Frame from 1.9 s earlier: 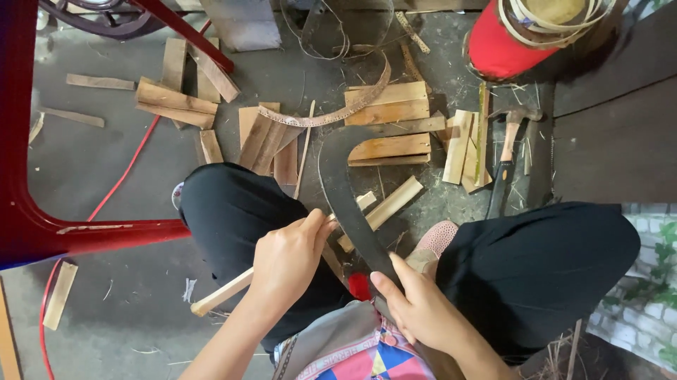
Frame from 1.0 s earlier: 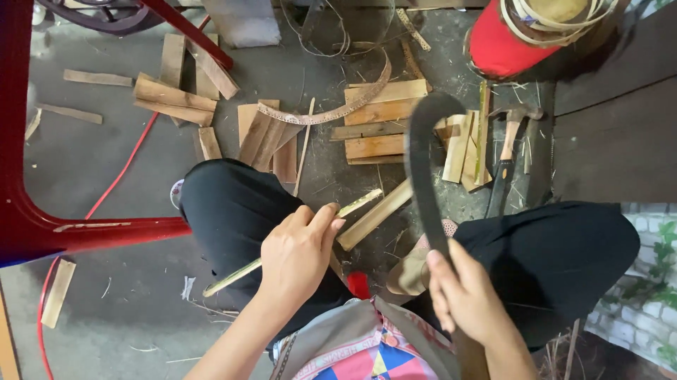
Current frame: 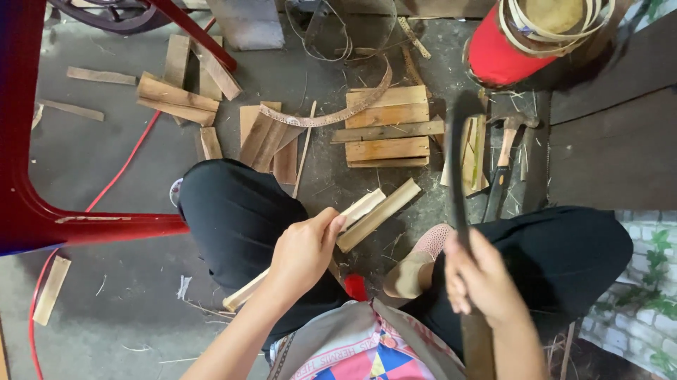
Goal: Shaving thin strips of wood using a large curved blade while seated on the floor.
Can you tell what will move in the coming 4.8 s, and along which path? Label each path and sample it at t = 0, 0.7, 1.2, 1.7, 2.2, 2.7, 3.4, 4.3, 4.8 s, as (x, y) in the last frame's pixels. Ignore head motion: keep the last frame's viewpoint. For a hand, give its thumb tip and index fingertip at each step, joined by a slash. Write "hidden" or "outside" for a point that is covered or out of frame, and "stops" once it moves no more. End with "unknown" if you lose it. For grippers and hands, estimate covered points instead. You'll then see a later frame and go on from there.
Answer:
large curved blade with wooden handle: (462, 230) (411, 247) (411, 247) (426, 247) (443, 249) (444, 247) (422, 241) (401, 250) (400, 224)
pale bamboo strip: (305, 249) (349, 212) (369, 226) (380, 223) (400, 219) (402, 215) (367, 181) (424, 204) (423, 181)
left hand: (340, 221)/(331, 232) (312, 171)/(342, 165) (323, 143)/(336, 152) (331, 135)/(330, 139) (344, 165)/(335, 152) (405, 259)/(419, 265) (357, 225)/(372, 240) (373, 257)/(383, 259) (359, 239)/(368, 266)
right hand: (452, 244)/(448, 251) (408, 256)/(392, 246) (392, 285)/(394, 256) (406, 284)/(411, 257) (415, 275)/(423, 251) (418, 269)/(426, 248) (422, 260)/(407, 255) (407, 265)/(388, 232) (404, 239)/(387, 205)

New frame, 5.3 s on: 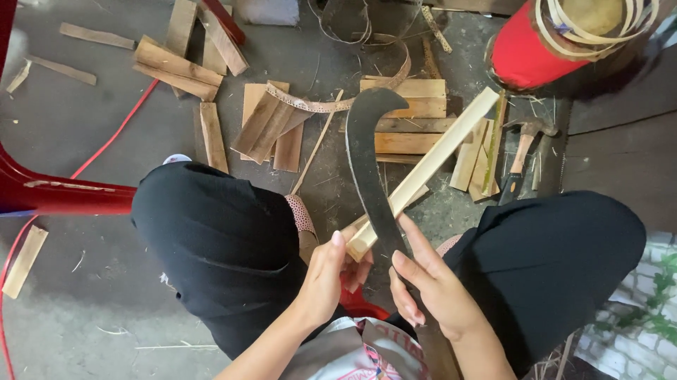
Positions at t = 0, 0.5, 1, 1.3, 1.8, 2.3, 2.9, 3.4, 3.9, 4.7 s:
large curved blade with wooden handle: (389, 234) (387, 248) (365, 269) (431, 246) (390, 255) (401, 253) (385, 260) (378, 258) stops
pale bamboo strip: (423, 172) (431, 172) (382, 204) (283, 159) (308, 246) (326, 254) (313, 265) (309, 259) stops
left hand: (338, 233)/(368, 263) (327, 202)/(352, 208) (390, 169)/(413, 193) (312, 154)/(328, 145) (317, 261)/(350, 264) (353, 252)/(339, 244) (343, 257)/(326, 253) (337, 252)/(322, 251) (336, 248)/(317, 247) (335, 251)/(317, 248)
right hand: (395, 257)/(387, 212) (392, 273)/(387, 224) (374, 294)/(361, 245) (433, 280)/(419, 231) (395, 276)/(390, 232) (400, 267)/(399, 227) (390, 281)/(383, 241) (388, 285)/(383, 239) stops

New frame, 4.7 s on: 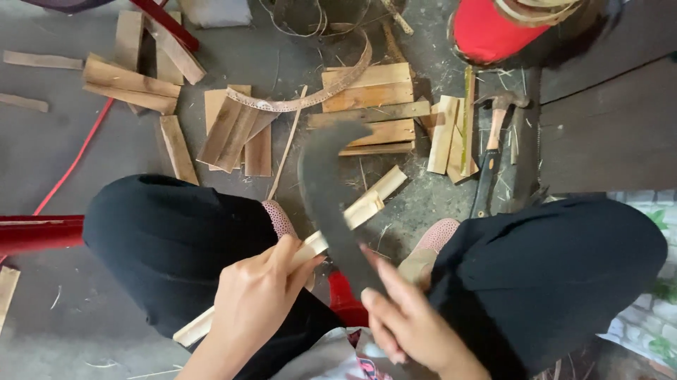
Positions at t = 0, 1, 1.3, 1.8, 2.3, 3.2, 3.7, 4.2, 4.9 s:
large curved blade with wooden handle: (354, 264) (363, 255) (350, 265) (338, 271) (334, 273) (440, 242) (344, 271) (462, 236) (371, 258)
pale bamboo strip: (279, 270) (287, 249) (277, 252) (261, 263) (245, 275) (235, 272) (254, 267) (228, 283) (254, 277)
left hand: (311, 260)/(292, 259) (315, 238)/(301, 232) (305, 244)/(292, 239) (290, 255)/(284, 246) (282, 264)/(279, 255) (272, 258)/(255, 262) (293, 255)/(276, 249) (274, 260)/(253, 263) (293, 259)/(272, 258)
right hand: (376, 288)/(364, 241) (373, 284)/(360, 246) (363, 291)/(348, 258) (355, 306)/(335, 283) (357, 304)/(338, 302) (435, 249)/(418, 251) (359, 298)/(344, 303) (449, 247)/(437, 252) (381, 282)/(378, 294)

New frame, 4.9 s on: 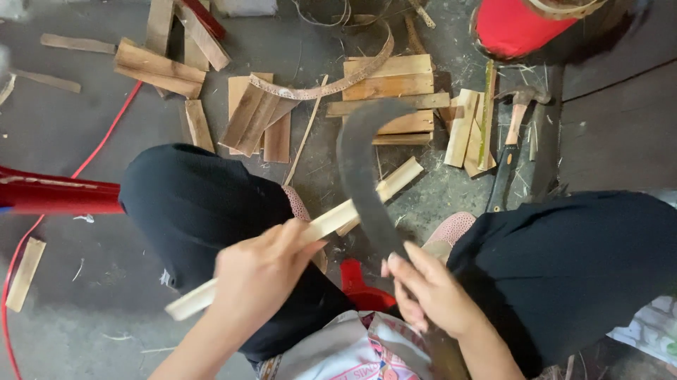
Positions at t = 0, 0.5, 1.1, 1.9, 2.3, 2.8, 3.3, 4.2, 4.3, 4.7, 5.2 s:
large curved blade with wooden handle: (387, 243) (407, 231) (371, 253) (365, 251) (388, 242) (515, 217) (342, 272) (345, 274) (340, 275) (358, 255) (382, 249)
pale bamboo strip: (275, 253) (278, 250) (299, 253) (290, 272) (282, 268) (268, 266) (277, 268) (261, 276) (259, 276) (242, 293) (273, 273)
left hand: (313, 238)/(293, 236) (315, 238)/(300, 231) (320, 259)/(315, 253) (317, 263)/(313, 260) (311, 251)/(302, 256) (294, 251)/(290, 260) (303, 242)/(294, 268) (295, 252)/(280, 279) (294, 252)/(279, 279) (275, 275)/(264, 295) (302, 253)/(314, 258)
right hand: (396, 267)/(392, 279) (423, 247)/(400, 273) (380, 279)/(376, 291) (389, 279)/(388, 288) (399, 276)/(395, 289) (507, 234)/(495, 249) (356, 293)/(351, 304) (362, 300)/(351, 302) (355, 303)/(334, 288) (394, 277)/(393, 293) (394, 281)/(392, 295)

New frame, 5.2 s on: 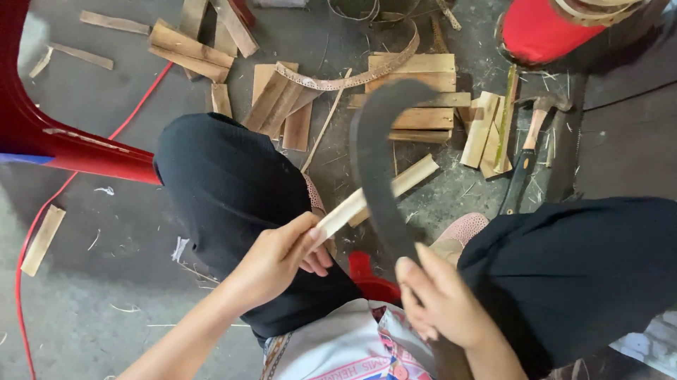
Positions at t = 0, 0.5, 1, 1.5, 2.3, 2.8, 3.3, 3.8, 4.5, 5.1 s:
large curved blade with wooden handle: (395, 234) (368, 243) (516, 217) (356, 261) (355, 260) (514, 218) (354, 264) (453, 230) (350, 262) (350, 261)
pale bamboo strip: (288, 249) (293, 260) (264, 289) (277, 271) (294, 262) (260, 273) (280, 262) (267, 260) (279, 263) (286, 262)
left hand: (318, 231)/(328, 238) (333, 238)/(336, 260) (301, 273)/(292, 283) (316, 249)/(318, 234) (326, 252)/(322, 265) (296, 252)/(285, 280) (319, 241)/(303, 269) (302, 239)/(291, 264) (316, 245)/(304, 270) (324, 242)/(312, 265)
right hand: (404, 266)/(401, 279) (374, 266)/(383, 283) (500, 222)/(498, 231) (371, 291)/(366, 301) (370, 291)/(352, 283) (508, 240)/(504, 256) (372, 295)/(354, 287) (460, 269)/(463, 273) (371, 289)/(363, 297) (368, 294)/(354, 288)

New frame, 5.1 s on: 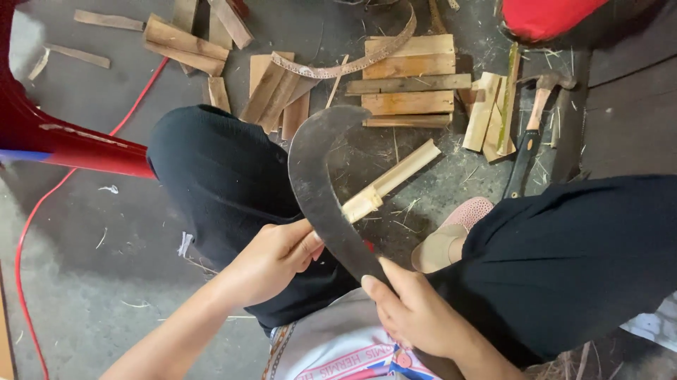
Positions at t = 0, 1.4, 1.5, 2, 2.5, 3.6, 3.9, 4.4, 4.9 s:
large curved blade with wooden handle: (351, 251) (533, 203) (457, 223) (500, 207) (490, 221) (471, 184) (397, 219) (533, 194) (365, 230)
pale bamboo strip: (285, 254) (269, 253) (278, 248) (274, 245) (302, 225) (334, 226) (328, 228) (249, 234) (279, 228)
left hand: (323, 233)/(312, 257) (304, 228)/(292, 256) (312, 225)/(299, 251) (308, 222)/(297, 249) (334, 216)/(330, 211) (378, 199)/(375, 226) (364, 199)/(353, 230) (303, 205)/(290, 234) (332, 206)/(325, 219)
right hand: (370, 284)/(356, 279) (517, 225)/(514, 243) (463, 267)/(470, 274) (499, 238)/(500, 249) (512, 247)/(482, 265) (475, 188)/(454, 208) (406, 245)/(408, 266) (519, 206)/(511, 231) (381, 260)/(375, 260)

